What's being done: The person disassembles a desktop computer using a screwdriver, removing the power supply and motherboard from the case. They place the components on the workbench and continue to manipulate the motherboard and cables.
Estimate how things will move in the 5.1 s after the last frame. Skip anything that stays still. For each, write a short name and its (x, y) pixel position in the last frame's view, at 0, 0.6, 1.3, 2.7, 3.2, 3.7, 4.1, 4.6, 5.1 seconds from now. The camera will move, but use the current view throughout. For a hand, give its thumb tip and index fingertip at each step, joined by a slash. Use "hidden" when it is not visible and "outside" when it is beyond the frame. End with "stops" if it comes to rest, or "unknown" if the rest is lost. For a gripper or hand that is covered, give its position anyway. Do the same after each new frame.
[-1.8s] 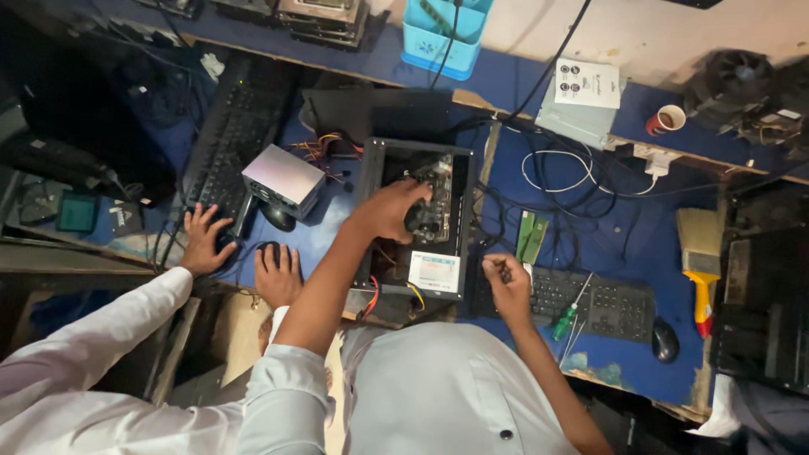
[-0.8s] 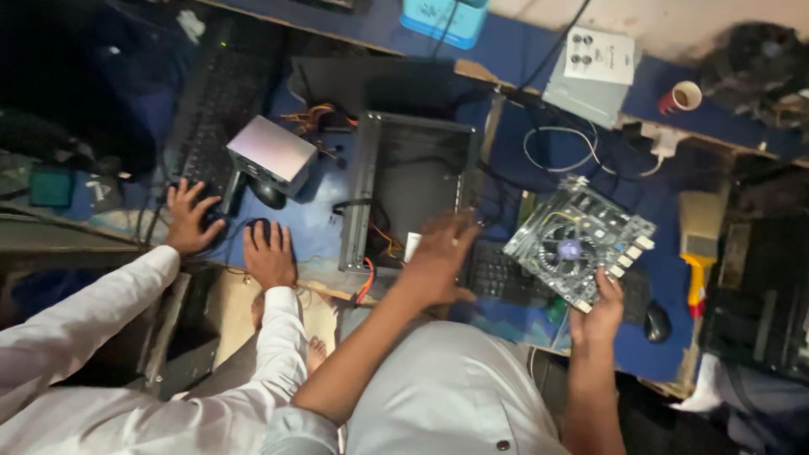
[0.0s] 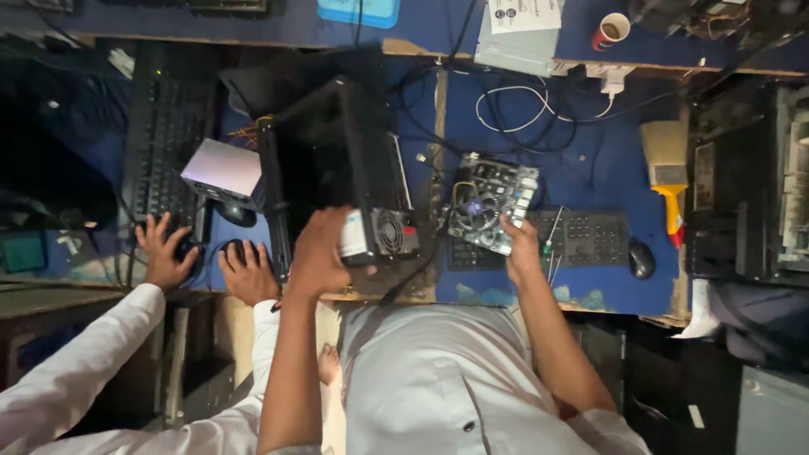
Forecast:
motherboard with CPU fan: (490, 205) hidden hidden (434, 191) (427, 192) (413, 197) (396, 192) stops
black computer case: (339, 183) (374, 119) (635, 218) hidden hidden hidden hidden hidden hidden
left hand: (373, 270)/(351, 210) (399, 277)/(396, 185) (580, 322)/(655, 271) (461, 219)/(468, 183) (404, 232)/(414, 180) (403, 227)/(416, 189) (394, 226)/(398, 187) (348, 226)/(332, 203) (357, 237)/(354, 226)
right hand: (503, 218)/(500, 215) (423, 219)/(424, 210) (606, 328)/(700, 313) unknown

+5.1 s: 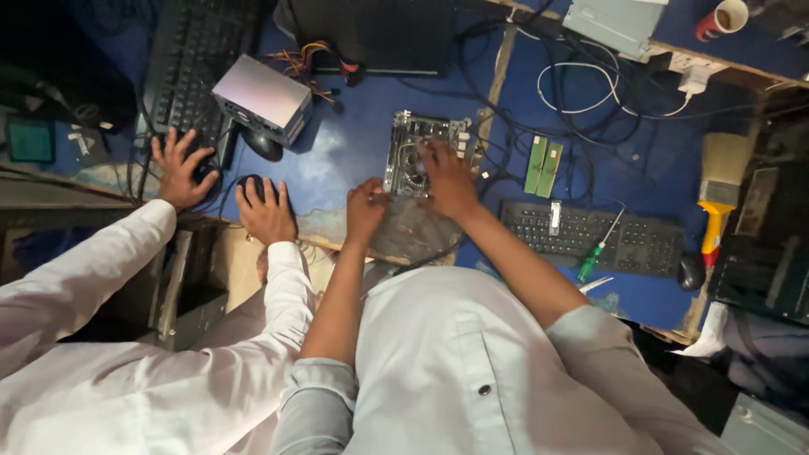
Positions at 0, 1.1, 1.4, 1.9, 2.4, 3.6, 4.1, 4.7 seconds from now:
motherboard with CPU fan: (431, 157) (475, 152) (480, 155) (462, 158) (438, 160) (423, 144) stops
left hand: (384, 195)/(383, 184) (412, 212)/(411, 194) (414, 219)/(414, 195) (418, 220)/(421, 194) (411, 208)/(412, 192) (394, 182)/(406, 171) (394, 180)/(407, 172) (407, 185)/(413, 175)
right hand: (423, 205)/(422, 144) (455, 225)/(477, 160) (457, 226)/(482, 166) (462, 224)/(440, 195) (458, 226)/(450, 204) (445, 220)/(476, 199) (453, 222)/(484, 201) (450, 217)/(486, 186)

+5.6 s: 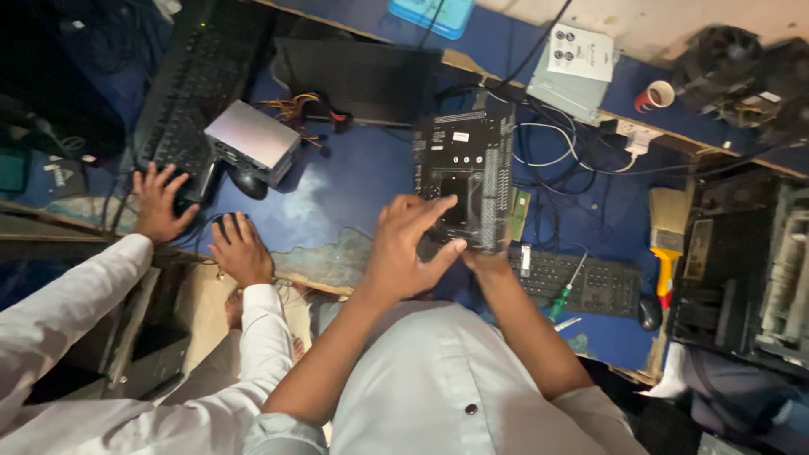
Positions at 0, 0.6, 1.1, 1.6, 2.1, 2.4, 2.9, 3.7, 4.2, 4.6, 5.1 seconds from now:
motherboard with CPU fan: (465, 177) (483, 193) (461, 180) (394, 194) (397, 183) (408, 186) (410, 187) (411, 187) (410, 188) (407, 186) (403, 187)
silver power supply with wires: (253, 142) (253, 142) (253, 142) (253, 142) (253, 142) (253, 142) (253, 142) (267, 149) (269, 156) (259, 150) (259, 150)
black flat monitor: (359, 83) (359, 83) (359, 83) (359, 83) (359, 83) (359, 83) (359, 83) (359, 83) (359, 83) (359, 83) (377, 94)
left hand: (458, 245)/(450, 200) (451, 244)/(436, 190) (430, 226)/(416, 185) (365, 200)/(368, 197) (355, 169)/(361, 183) (365, 172)/(362, 194) (337, 133)/(342, 112) (361, 181)/(357, 183) (370, 189)/(371, 171) (344, 162)/(330, 132) (344, 152)/(326, 97)
right hand: (485, 214)/(469, 187) (502, 197)/(465, 177) (460, 204)/(449, 181) (387, 219)/(411, 184) (405, 218)/(416, 189) (415, 224)/(423, 199) (416, 224)/(426, 199) (416, 225)/(425, 200) (415, 223)/(424, 199) (414, 222)/(423, 198) (423, 211)/(429, 193)

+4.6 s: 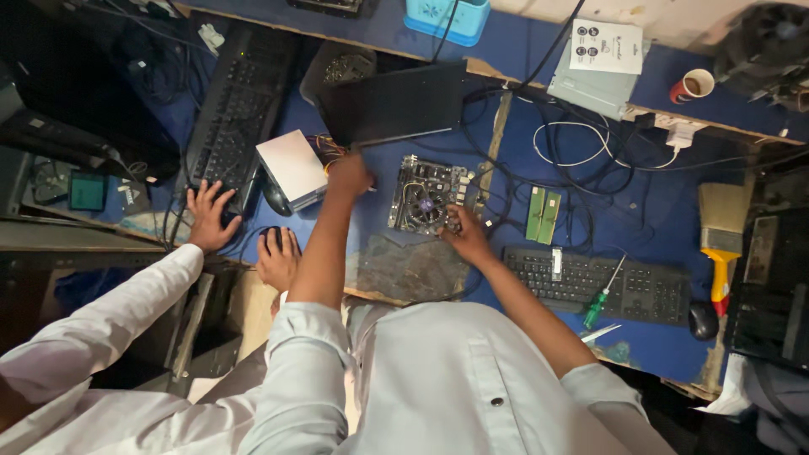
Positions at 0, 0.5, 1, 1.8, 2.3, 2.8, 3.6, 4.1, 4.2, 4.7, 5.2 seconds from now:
silver power supply with wires: (293, 169) (293, 169) (293, 169) (305, 188) (313, 189) stops
black flat monitor: (392, 104) (396, 109) (399, 109) (422, 90) stops
left hand: (371, 177)/(357, 149) (369, 167)/(351, 116) (348, 149)/(350, 143) (358, 145)/(366, 139) (390, 202)/(390, 197) (393, 195)/(393, 189) (402, 208)/(404, 201) (391, 207)/(392, 198) (392, 208)/(393, 196) (394, 196)/(397, 193) (394, 204)/(396, 191)
right hand: (440, 233)/(449, 208) (449, 221)/(454, 203) (451, 116)/(464, 117) (470, 108)/(489, 94) (440, 218)/(454, 192) (433, 237)/(447, 203) (436, 238)/(446, 205) (434, 236)/(446, 203) stops

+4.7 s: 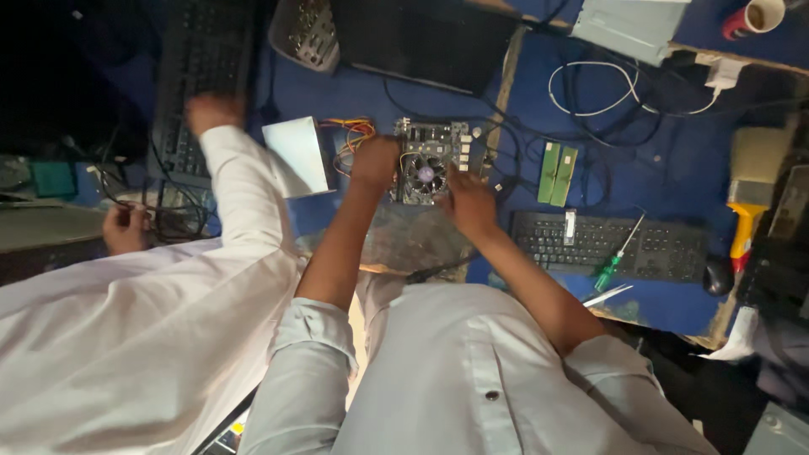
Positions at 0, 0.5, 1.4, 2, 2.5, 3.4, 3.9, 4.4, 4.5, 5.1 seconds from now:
motherboard with CPU fan: (431, 162) (430, 162) (431, 157) (431, 157) (439, 157) (448, 158) (451, 159) (458, 158) stops
left hand: (389, 158)/(392, 155) (389, 167)/(391, 153) (380, 180)/(374, 177) (436, 210)/(441, 206) (457, 194)/(459, 186) (451, 194)/(457, 189) (454, 191)/(457, 187) (447, 199)/(455, 189) (447, 199)/(455, 188) (427, 188)/(420, 178)
right hand: (438, 199)/(451, 163) (438, 199)/(449, 162) (467, 203)/(464, 197) (470, 203)/(478, 179) (475, 206)/(473, 185) (471, 201)/(471, 186) stops

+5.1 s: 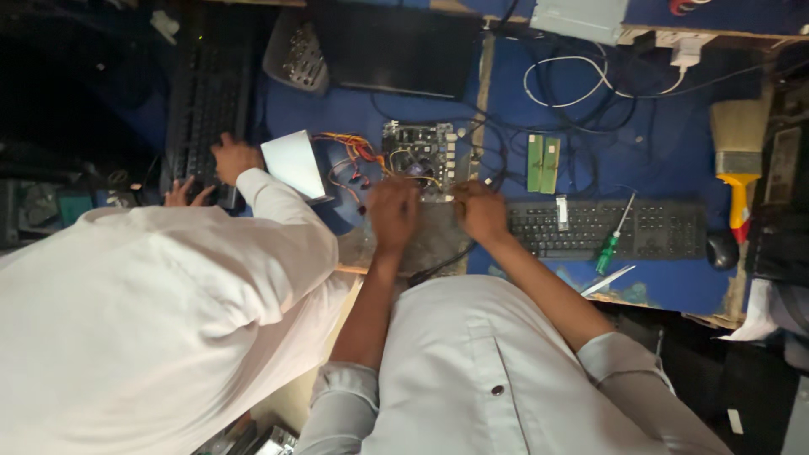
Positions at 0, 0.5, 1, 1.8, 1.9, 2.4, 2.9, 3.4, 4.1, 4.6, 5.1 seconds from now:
motherboard with CPU fan: (418, 161) (386, 177) (386, 177) (386, 177) (386, 177) (386, 177) (386, 177) (386, 177) (386, 177) (386, 177) (429, 147)
silver power supply with wires: (296, 166) (290, 160) (304, 163) (417, 212) (421, 223) (425, 230) (417, 222) (433, 191) (435, 219) stops
left hand: (412, 194)/(405, 185) (325, 182)/(288, 195) (281, 155)/(259, 152) (409, 258)/(424, 251) (413, 272)/(428, 264) (428, 274)/(446, 270) (410, 268)/(419, 246) (408, 216)/(389, 195) (395, 247)/(383, 236) (478, 236)/(470, 192) (435, 181)/(423, 144)
right hand: (457, 203)/(453, 193) (453, 206)/(449, 190) (452, 214)/(449, 192) (456, 212)/(453, 191) (459, 208)/(453, 187) (463, 213)/(459, 190) (436, 228)/(443, 180) (439, 220)/(463, 162) (435, 243)/(446, 189) (493, 208)/(495, 192) (481, 162)/(481, 150)

